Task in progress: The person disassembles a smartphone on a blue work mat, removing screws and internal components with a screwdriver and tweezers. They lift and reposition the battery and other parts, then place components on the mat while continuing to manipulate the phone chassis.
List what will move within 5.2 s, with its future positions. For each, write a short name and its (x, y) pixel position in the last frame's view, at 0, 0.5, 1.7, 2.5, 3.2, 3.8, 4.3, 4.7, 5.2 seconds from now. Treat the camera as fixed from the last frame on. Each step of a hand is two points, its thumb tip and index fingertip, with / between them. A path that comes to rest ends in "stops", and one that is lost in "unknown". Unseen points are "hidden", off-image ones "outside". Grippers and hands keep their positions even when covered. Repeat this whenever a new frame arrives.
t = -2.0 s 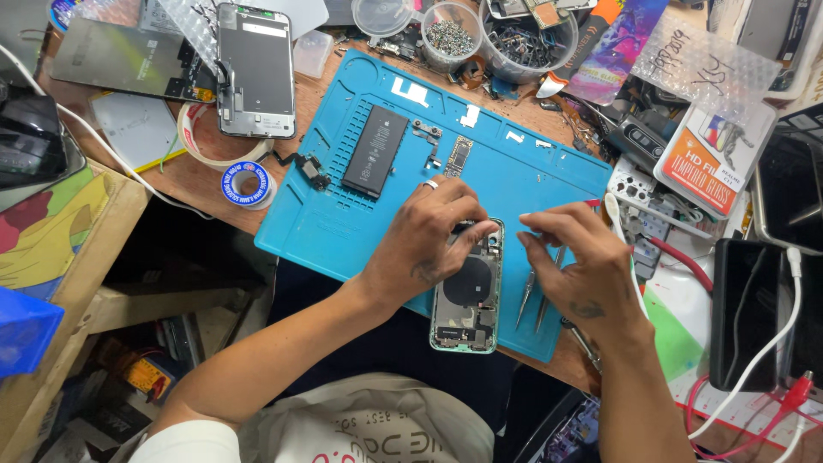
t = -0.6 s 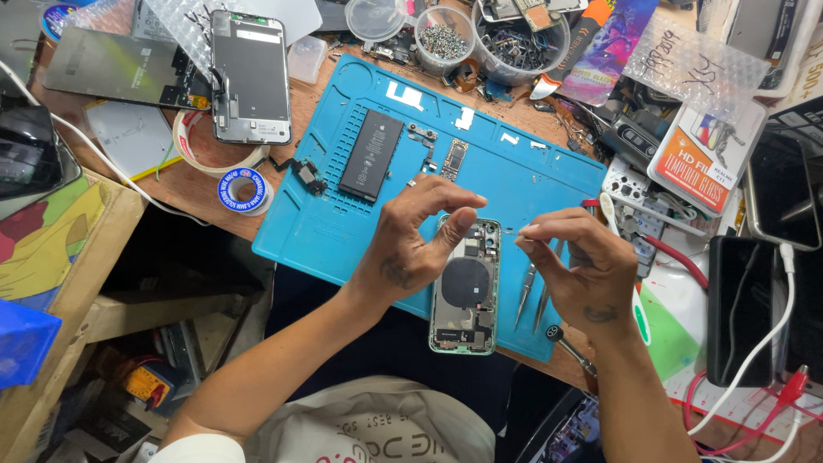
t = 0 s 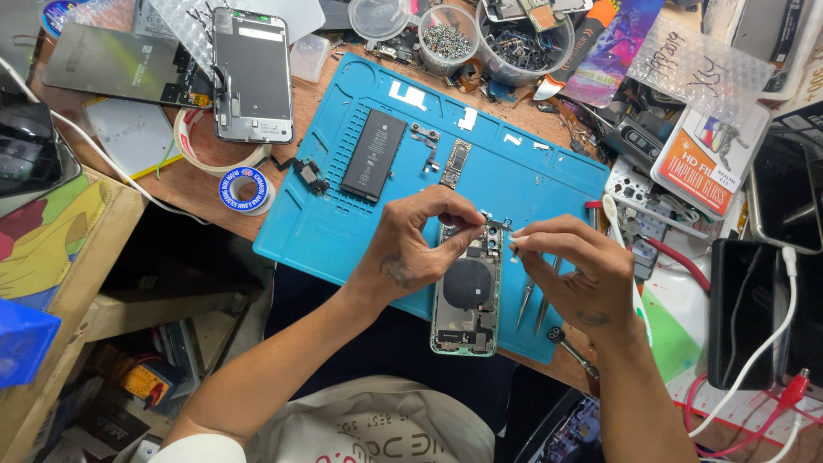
small black flex cable: (500, 225) (497, 227) (507, 218) (589, 164) (587, 172) (562, 187) (548, 191) stops
left hand: (478, 237)/(479, 222) (473, 237)/(474, 226) (485, 241)/(486, 214) (467, 216)/(471, 211) stops
right hand: (519, 249)/(520, 240) (514, 253)/(517, 236) (524, 243)/(534, 228) (600, 186)/(609, 182) (603, 193)/(606, 187) (584, 199)/(591, 186) (566, 201)/(568, 194) (563, 205)/(562, 197) (558, 205)/(565, 200)

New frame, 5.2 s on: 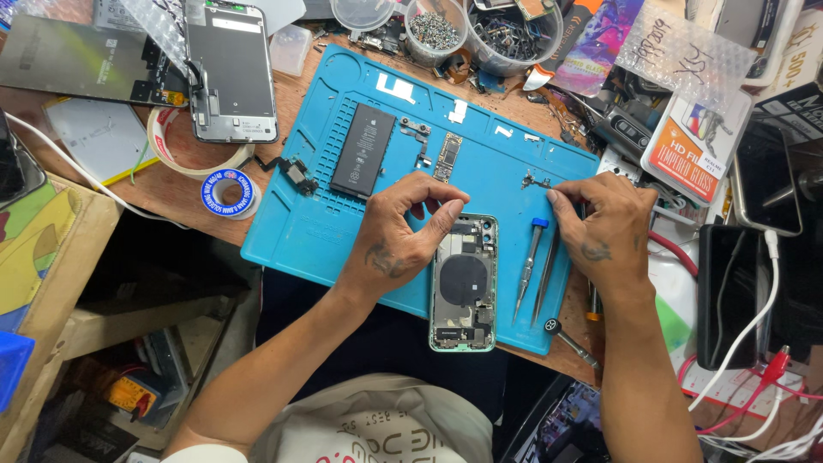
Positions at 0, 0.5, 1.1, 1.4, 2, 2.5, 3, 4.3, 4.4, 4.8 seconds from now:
precision screwdriver with black cap: (574, 345) (574, 345) (574, 345) (574, 345) (574, 345) (576, 345) (592, 320) hidden hidden hidden
left hand: (461, 209)/(466, 206) (457, 208)/(461, 204) (455, 270)/(447, 256) (460, 369)/(453, 318) (458, 364)/(452, 319) (453, 365)/(450, 319) (454, 362)/(451, 319) (454, 362)/(449, 319) (455, 361)/(450, 318) (468, 333)/(454, 305)
right hand: (549, 196)/(557, 191) (569, 185)/(576, 182) (566, 188)/(573, 181) (571, 187)/(577, 184) (646, 188)/(658, 181) (562, 358)/(571, 323) (581, 306)/(594, 292) (485, 253)/(488, 244) (484, 251)/(488, 242) (518, 226)/(527, 217)

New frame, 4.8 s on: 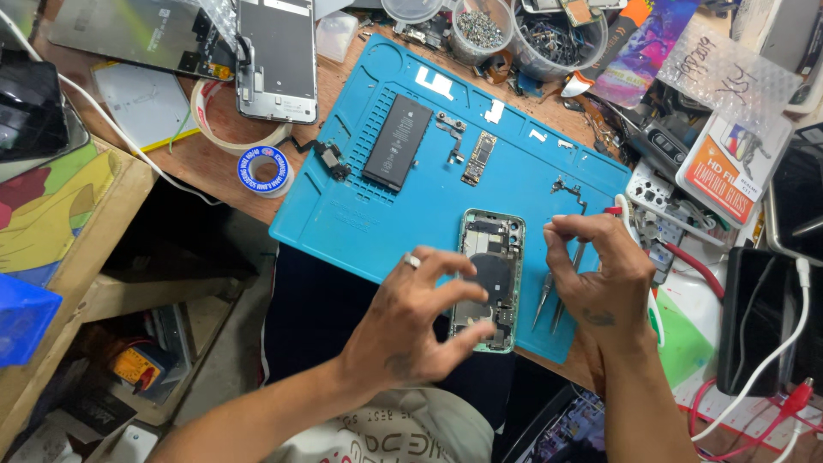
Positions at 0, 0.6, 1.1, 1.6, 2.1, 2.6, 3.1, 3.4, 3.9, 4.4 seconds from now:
left hand: (489, 334)/(477, 304) (504, 258)/(502, 227) (508, 259)/(504, 228) (511, 265)/(502, 228) (518, 260)/(516, 229) (519, 258)/(518, 238) (520, 256)/(514, 239) (520, 255)/(519, 235) (499, 238)/(517, 226) (492, 253)/(502, 236)

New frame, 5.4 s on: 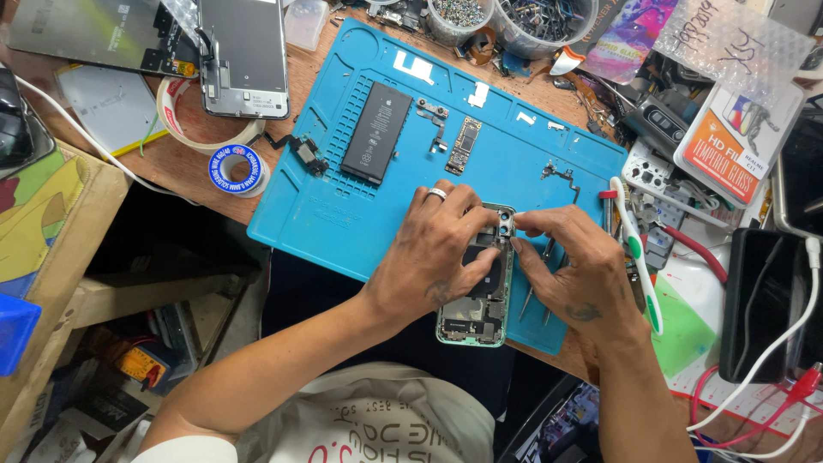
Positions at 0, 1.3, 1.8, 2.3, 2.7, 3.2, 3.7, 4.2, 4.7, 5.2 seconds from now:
left hand: (492, 256)/(490, 227) (486, 221)/(474, 218) (488, 224)/(475, 224) (491, 230)/(477, 223) (495, 250)/(486, 230) (494, 257)/(486, 226) (479, 299)/(477, 280) (487, 303)/(480, 295) (488, 305)/(481, 300) (483, 296)/(482, 291)
right hand: (518, 244)/(521, 219) (515, 254)/(521, 223) (506, 248)/(513, 223) (531, 234)/(533, 214) (535, 238)/(529, 214) (526, 237)/(527, 215) (534, 252)/(537, 219) stops

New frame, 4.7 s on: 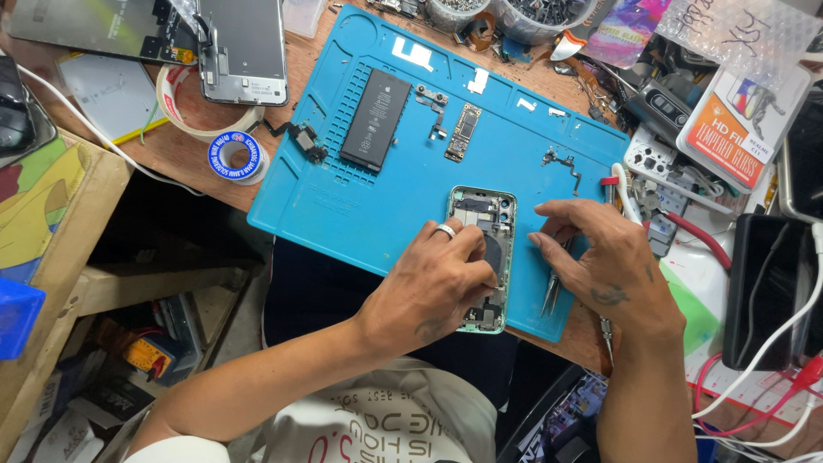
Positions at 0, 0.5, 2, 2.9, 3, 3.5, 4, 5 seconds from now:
round black wireless charging coil: (486, 256) (487, 256) (486, 252) (474, 259) (472, 260) stops
left hand: (490, 294)/(483, 289) (485, 284)/(483, 279) (486, 282)/(488, 279) (448, 246)/(468, 234) (448, 248)/(467, 234) (445, 249)/(465, 232) stops
right hand: (535, 240)/(542, 210) (535, 239)/(543, 209) (505, 291)/(502, 260) (478, 301)/(475, 286) (475, 303)/(475, 288) (471, 297)/(475, 284) (477, 305)/(480, 274) (477, 298)/(472, 282)

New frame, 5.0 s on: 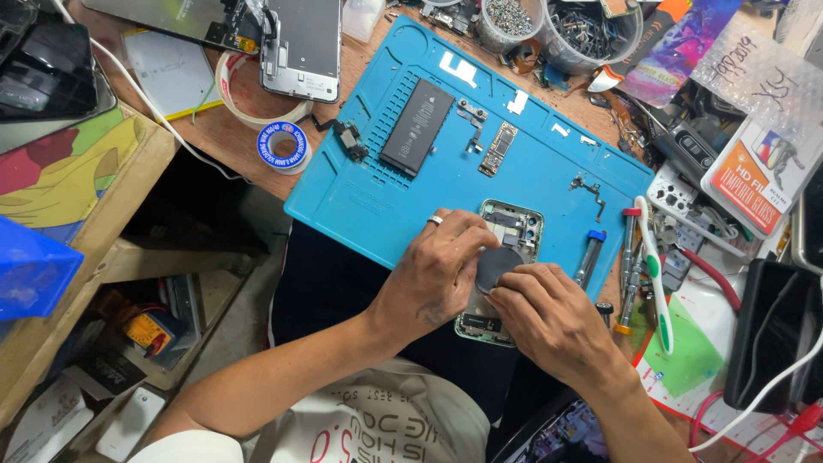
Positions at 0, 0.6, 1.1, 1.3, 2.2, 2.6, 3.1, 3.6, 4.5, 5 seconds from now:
round black wireless charging coil: (498, 269) (496, 269) (499, 269) (500, 270) (507, 267) (509, 267) (511, 268) (508, 266) (505, 263) (519, 197)
left hand: (474, 259)/(492, 245) (474, 258)/(490, 245) (477, 284)/(492, 265) (480, 279)/(495, 267) (502, 269)/(502, 244) (505, 270)/(506, 243) (505, 270)/(509, 242) (504, 267)/(508, 238) (488, 260)/(490, 239) (508, 190)/(506, 176)
right hand: (498, 308)/(496, 291) (497, 300)/(504, 289) (499, 301)/(509, 289) (514, 296)/(521, 284) (537, 272)/(537, 258) stops

